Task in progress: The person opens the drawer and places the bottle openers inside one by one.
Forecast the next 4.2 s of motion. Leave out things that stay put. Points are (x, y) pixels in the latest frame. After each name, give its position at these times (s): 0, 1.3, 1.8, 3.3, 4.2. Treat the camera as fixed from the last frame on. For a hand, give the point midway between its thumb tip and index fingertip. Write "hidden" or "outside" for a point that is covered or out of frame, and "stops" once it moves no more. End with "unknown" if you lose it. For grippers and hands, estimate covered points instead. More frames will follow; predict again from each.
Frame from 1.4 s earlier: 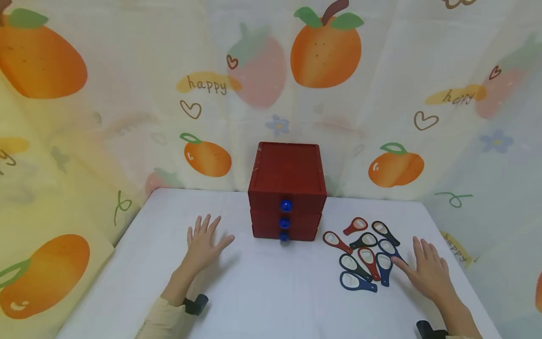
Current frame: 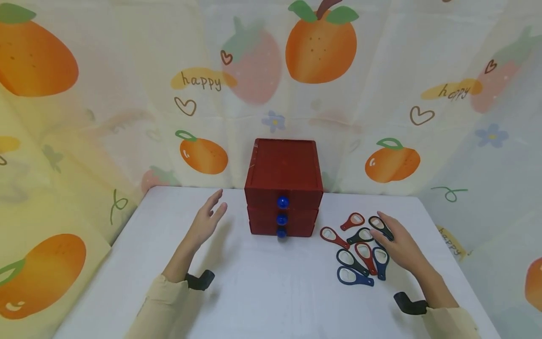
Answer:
red top drawer with blue knob: (284, 200) (284, 200) (284, 200) (283, 203) (282, 220)
left hand: (221, 196) (239, 177) (244, 176) stops
right hand: (368, 222) (325, 206) (302, 207) (275, 211) (274, 243)

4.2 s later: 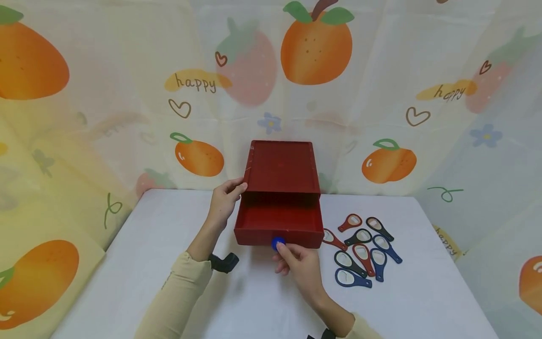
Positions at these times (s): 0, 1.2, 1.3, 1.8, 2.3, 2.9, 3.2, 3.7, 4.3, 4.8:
right hand: (271, 246) (276, 265) (278, 268) (316, 262) (353, 224) (368, 222) (378, 227) (379, 233) stops

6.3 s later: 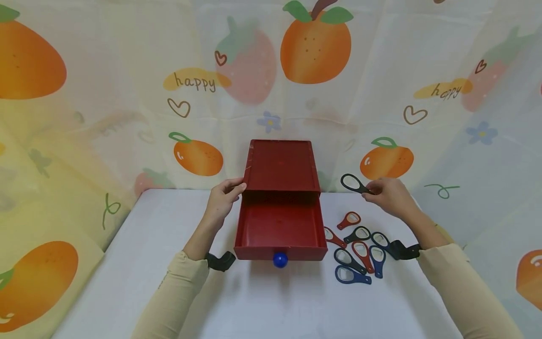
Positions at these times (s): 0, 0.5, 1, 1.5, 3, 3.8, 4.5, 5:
black bottle opener: (357, 186) (345, 178) (320, 180) (291, 195) (267, 240) stops
right hand: (359, 193) (349, 187) (326, 187) (297, 201) (276, 232) (323, 203) (328, 216) (327, 234)

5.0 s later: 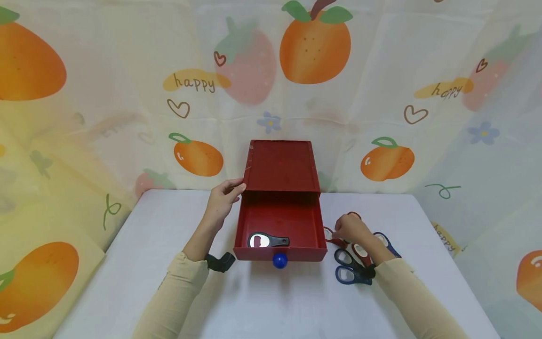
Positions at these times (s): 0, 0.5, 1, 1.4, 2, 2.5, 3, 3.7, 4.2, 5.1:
red bottle opener: (332, 237) (332, 237) (331, 238) (331, 234) (335, 209) (342, 183) (343, 169) (313, 182) (291, 198) (271, 218)
right hand: (327, 235) (331, 242) (329, 244) (329, 240) (335, 218) (344, 194) (346, 180) (317, 191) (297, 205) (274, 225)

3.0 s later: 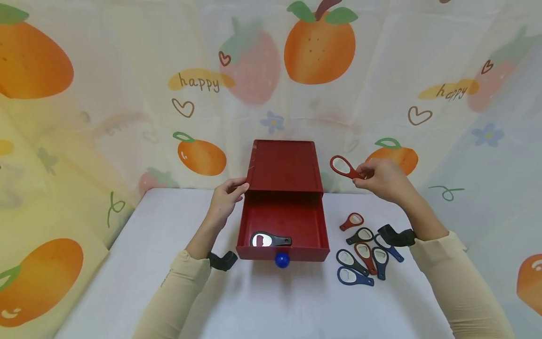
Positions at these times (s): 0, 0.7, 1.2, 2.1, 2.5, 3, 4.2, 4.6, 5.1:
red bottle opener: (346, 169) (316, 182) (294, 197) (274, 218) (271, 223) stops
right hand: (349, 180) (321, 191) (300, 205) (277, 224) (274, 231) (276, 223) (331, 191) (347, 199) (344, 210)

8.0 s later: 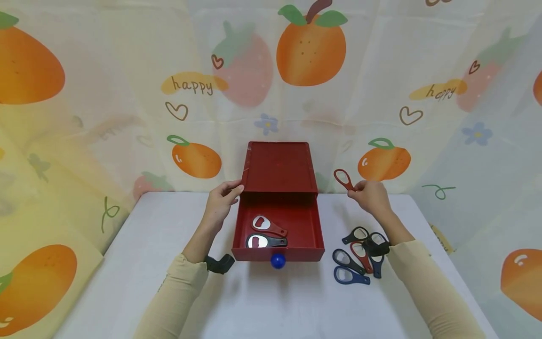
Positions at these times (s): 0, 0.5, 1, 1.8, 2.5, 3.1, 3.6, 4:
red bottle opener: (346, 182) (342, 172) (333, 168) (302, 177) (285, 202) (285, 211) (286, 219) (286, 219)
right hand: (346, 193) (344, 183) (336, 180) (308, 189) (293, 213) (290, 222) (288, 223) (289, 218)

